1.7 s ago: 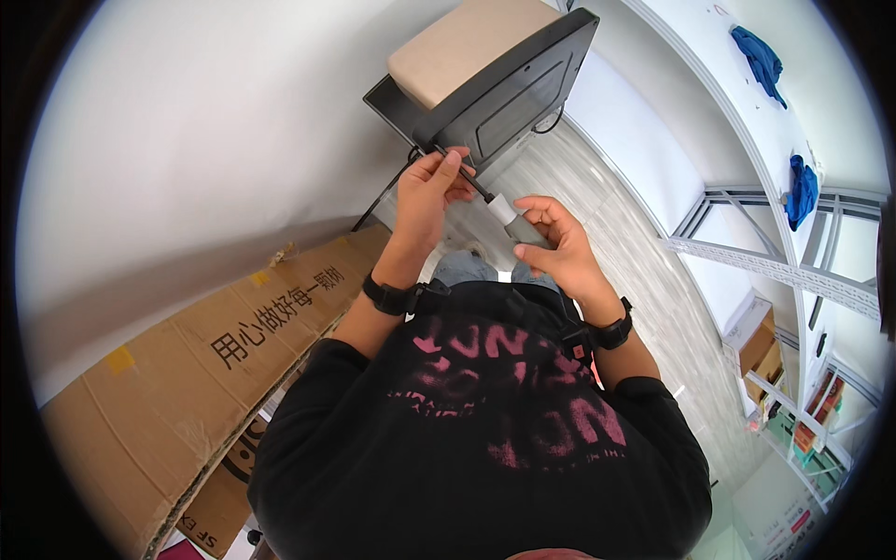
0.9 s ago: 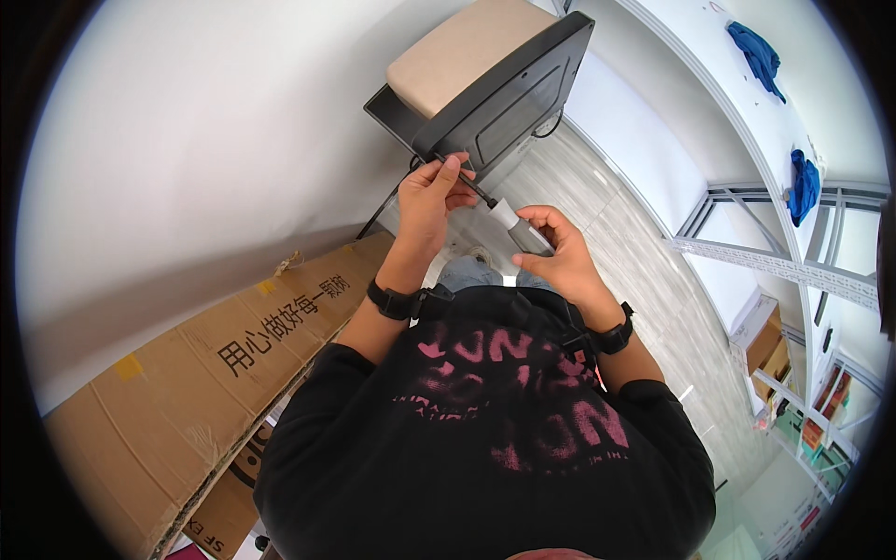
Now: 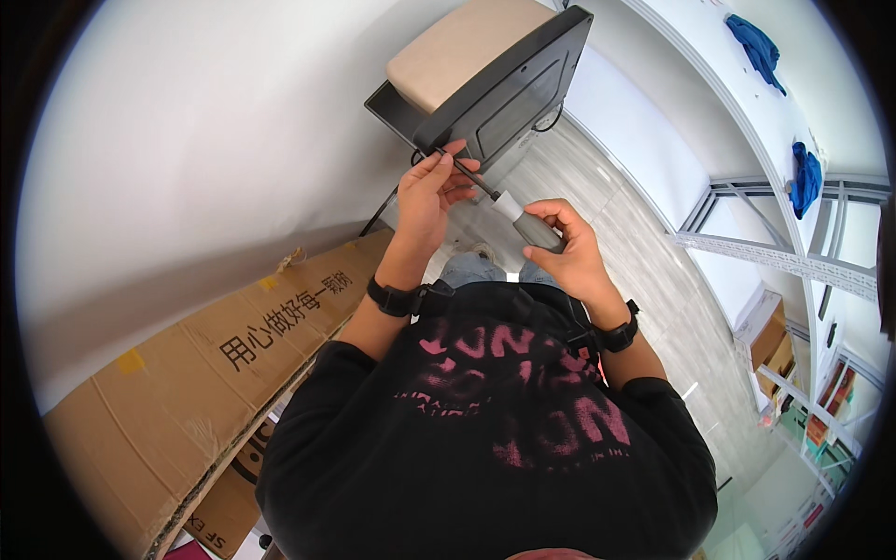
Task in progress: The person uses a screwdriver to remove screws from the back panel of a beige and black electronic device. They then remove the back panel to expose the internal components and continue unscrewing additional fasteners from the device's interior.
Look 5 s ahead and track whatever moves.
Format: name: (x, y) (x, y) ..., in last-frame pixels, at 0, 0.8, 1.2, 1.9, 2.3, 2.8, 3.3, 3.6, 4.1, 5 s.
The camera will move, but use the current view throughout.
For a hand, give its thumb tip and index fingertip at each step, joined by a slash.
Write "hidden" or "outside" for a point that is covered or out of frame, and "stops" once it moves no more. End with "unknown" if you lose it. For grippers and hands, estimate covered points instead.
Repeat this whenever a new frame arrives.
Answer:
gray-handled screwdriver: (508, 206) (540, 220) (611, 214) (741, 179) (754, 170) (753, 152) (688, 132) (599, 170) (520, 224) (498, 217)
small metal screw: hidden (462, 160) (546, 143) hidden hidden (723, 53) (723, 53) hidden hidden hidden
left hand: (446, 156)/(462, 144) (456, 161)/(484, 151) (539, 139)/(559, 140) (717, 86)/(718, 90) (715, 55)/(715, 54) (719, 54)/(721, 49) (633, 82)/(637, 89) (530, 145)/(540, 142) (466, 191)/(470, 183) (446, 180)/(458, 176)
right hand: (529, 252)/(528, 212) (560, 263)/(561, 225) (624, 255)/(627, 219) (747, 210)/(746, 191) (756, 195)/(756, 184) (758, 175)/(756, 165) (710, 155)/(696, 138) (632, 181)/(615, 167) (544, 241)/(535, 227) (524, 234)/(514, 220)

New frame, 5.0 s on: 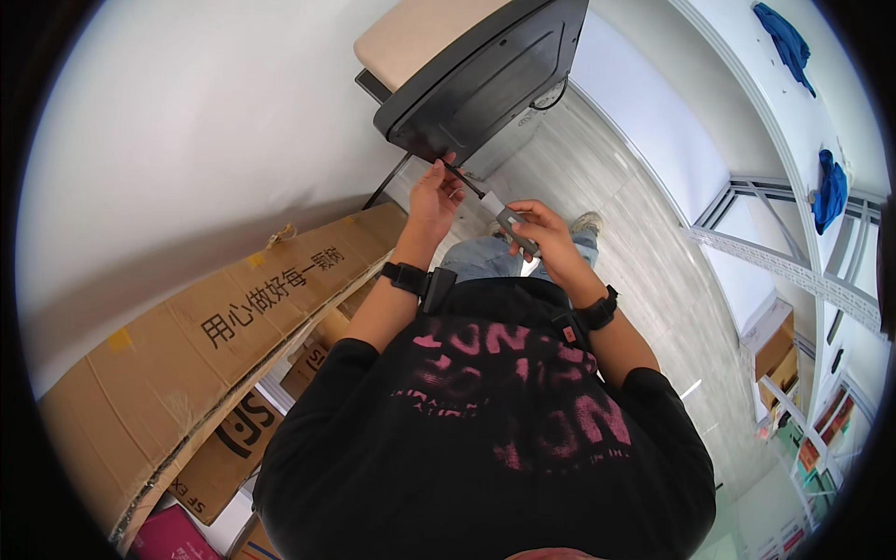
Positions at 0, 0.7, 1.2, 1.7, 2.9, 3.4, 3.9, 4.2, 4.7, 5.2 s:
right hand: (518, 224)/(509, 208) (506, 227)/(503, 204) (519, 215)/(502, 208) (498, 232)/(495, 207) (503, 225)/(493, 213) (500, 231)/(498, 208) (504, 231)/(500, 209) (507, 224)/(499, 208) stops

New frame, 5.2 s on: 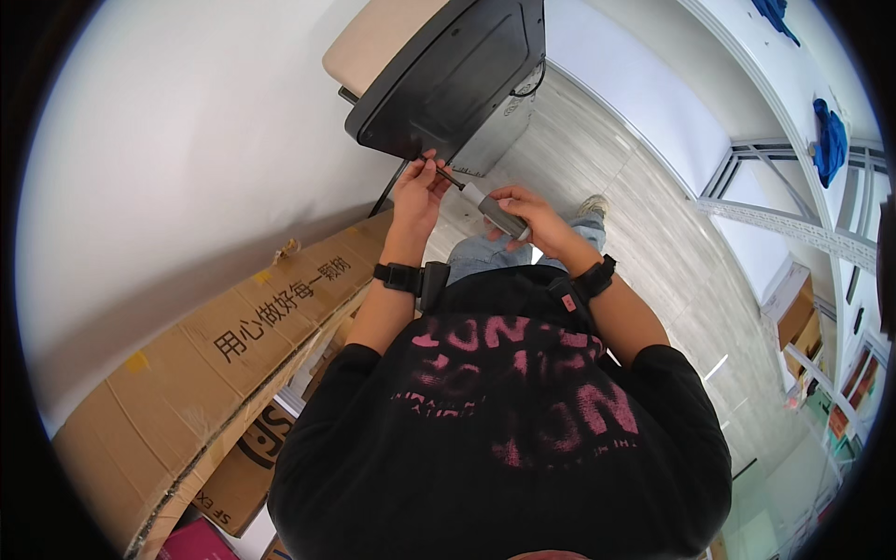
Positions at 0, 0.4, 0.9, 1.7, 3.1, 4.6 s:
gray-handled screwdriver: (473, 193) (472, 194) (474, 193) (479, 196) (544, 203) (753, 119)
left hand: (430, 161)/(432, 153) (428, 160)/(431, 154) (426, 161)/(431, 152) (427, 164)/(432, 154) (472, 150)/(483, 147) (720, 14)/(722, 9)
right hand: (498, 214)/(492, 199) (488, 223)/(487, 198) (490, 219)/(486, 196) (494, 219)/(489, 198) (569, 217)/(556, 204) (762, 141)/(754, 129)

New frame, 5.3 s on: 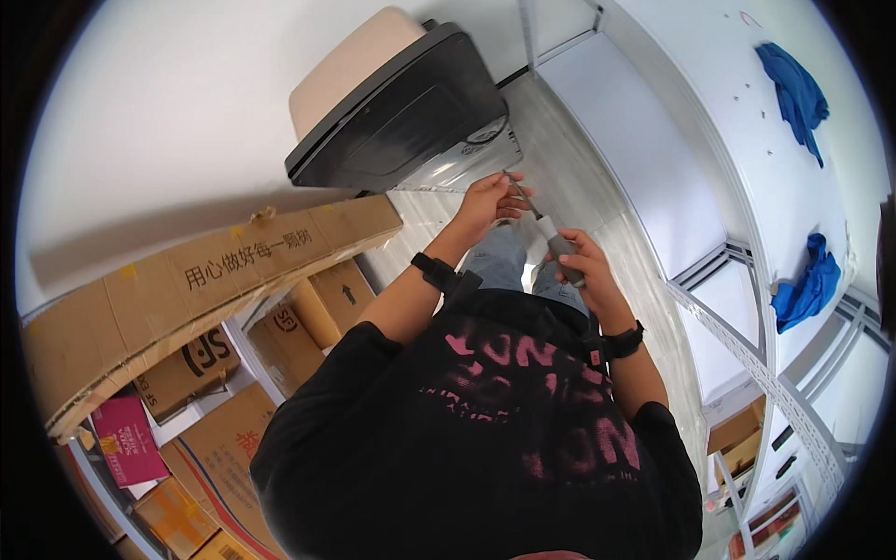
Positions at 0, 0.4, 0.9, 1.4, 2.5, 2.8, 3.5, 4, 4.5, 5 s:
gray-handled screwdriver: (546, 227) (445, 238) (418, 232) stops
left hand: (505, 176)/(521, 178) (414, 201)/(422, 198) (398, 196)/(403, 192) stops
right hand: (564, 257)/(557, 234) (458, 258)/(460, 244) (430, 252)/(430, 246) (434, 249)/(432, 244) (419, 254)/(430, 237) (423, 246)/(426, 239) (423, 249)/(428, 238) stops

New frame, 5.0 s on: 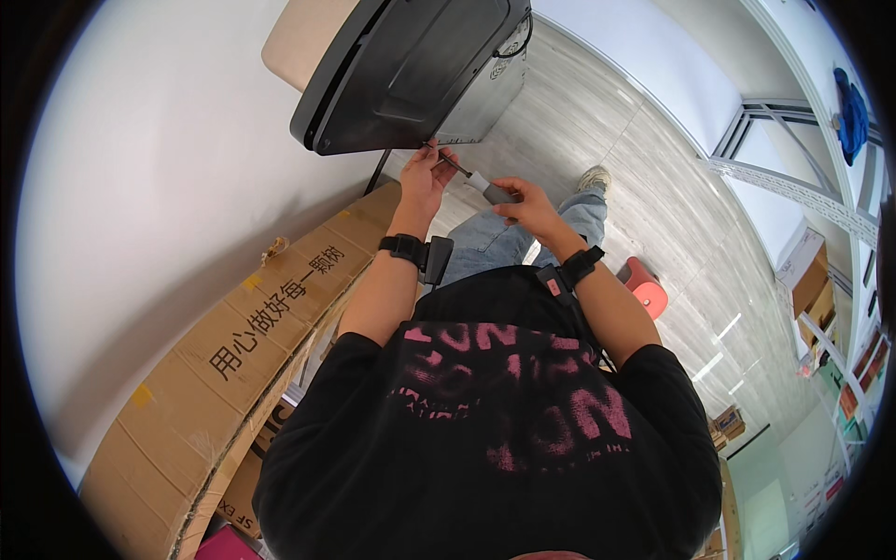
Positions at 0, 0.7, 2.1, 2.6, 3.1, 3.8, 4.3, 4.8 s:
gray-handled screwdriver: (479, 181) (579, 161) (777, 80) outside outside outside outside outside
black plastic back panel: (416, 74) (416, 74) (416, 74) (416, 74) (416, 74) (441, 57) stops
small metal screw: hidden (517, 99) hidden outside stops
left hand: (431, 150)/(436, 142) (512, 91)/(522, 94) outside outside (360, 147)/(333, 142) (348, 144)/(338, 142) stops
right hand: (496, 209)/(492, 185) (600, 193)/(593, 168) (784, 101)/(775, 90) (741, 20)/(730, 8) outside (433, 6)/outside outside outside

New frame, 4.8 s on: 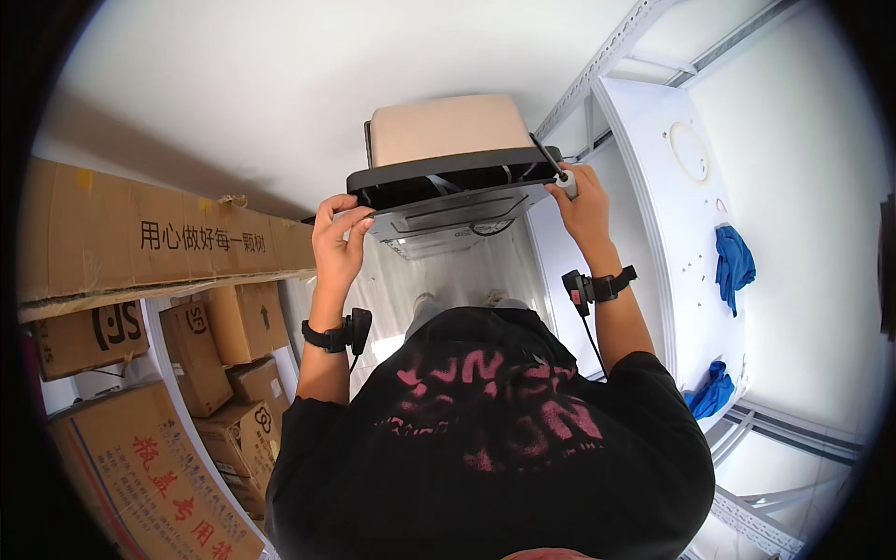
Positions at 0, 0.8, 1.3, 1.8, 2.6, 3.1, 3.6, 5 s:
gray-handled screwdriver: (564, 179) (569, 212) (613, 215) (743, 223) (724, 229) (719, 225) (714, 260) (506, 259)
black plastic back panel: (455, 214) (459, 226) (493, 220) (638, 183) (692, 164) (691, 163) (688, 155) hidden
left hand: (371, 218)/(369, 210) (373, 242)/(370, 234) (385, 229)/(375, 227) (531, 209)/(535, 180) (639, 137)/(639, 136) (642, 146)/(630, 136) (570, 257)/(571, 248) (498, 223)/(506, 214)
right hand: (550, 185)/(563, 171) (545, 216)/(546, 211) (590, 209)/(594, 213) (730, 208)/(727, 217) (716, 229)/(715, 224) (712, 225)/(711, 222) (698, 278)/(699, 252) (508, 284)/(514, 266)

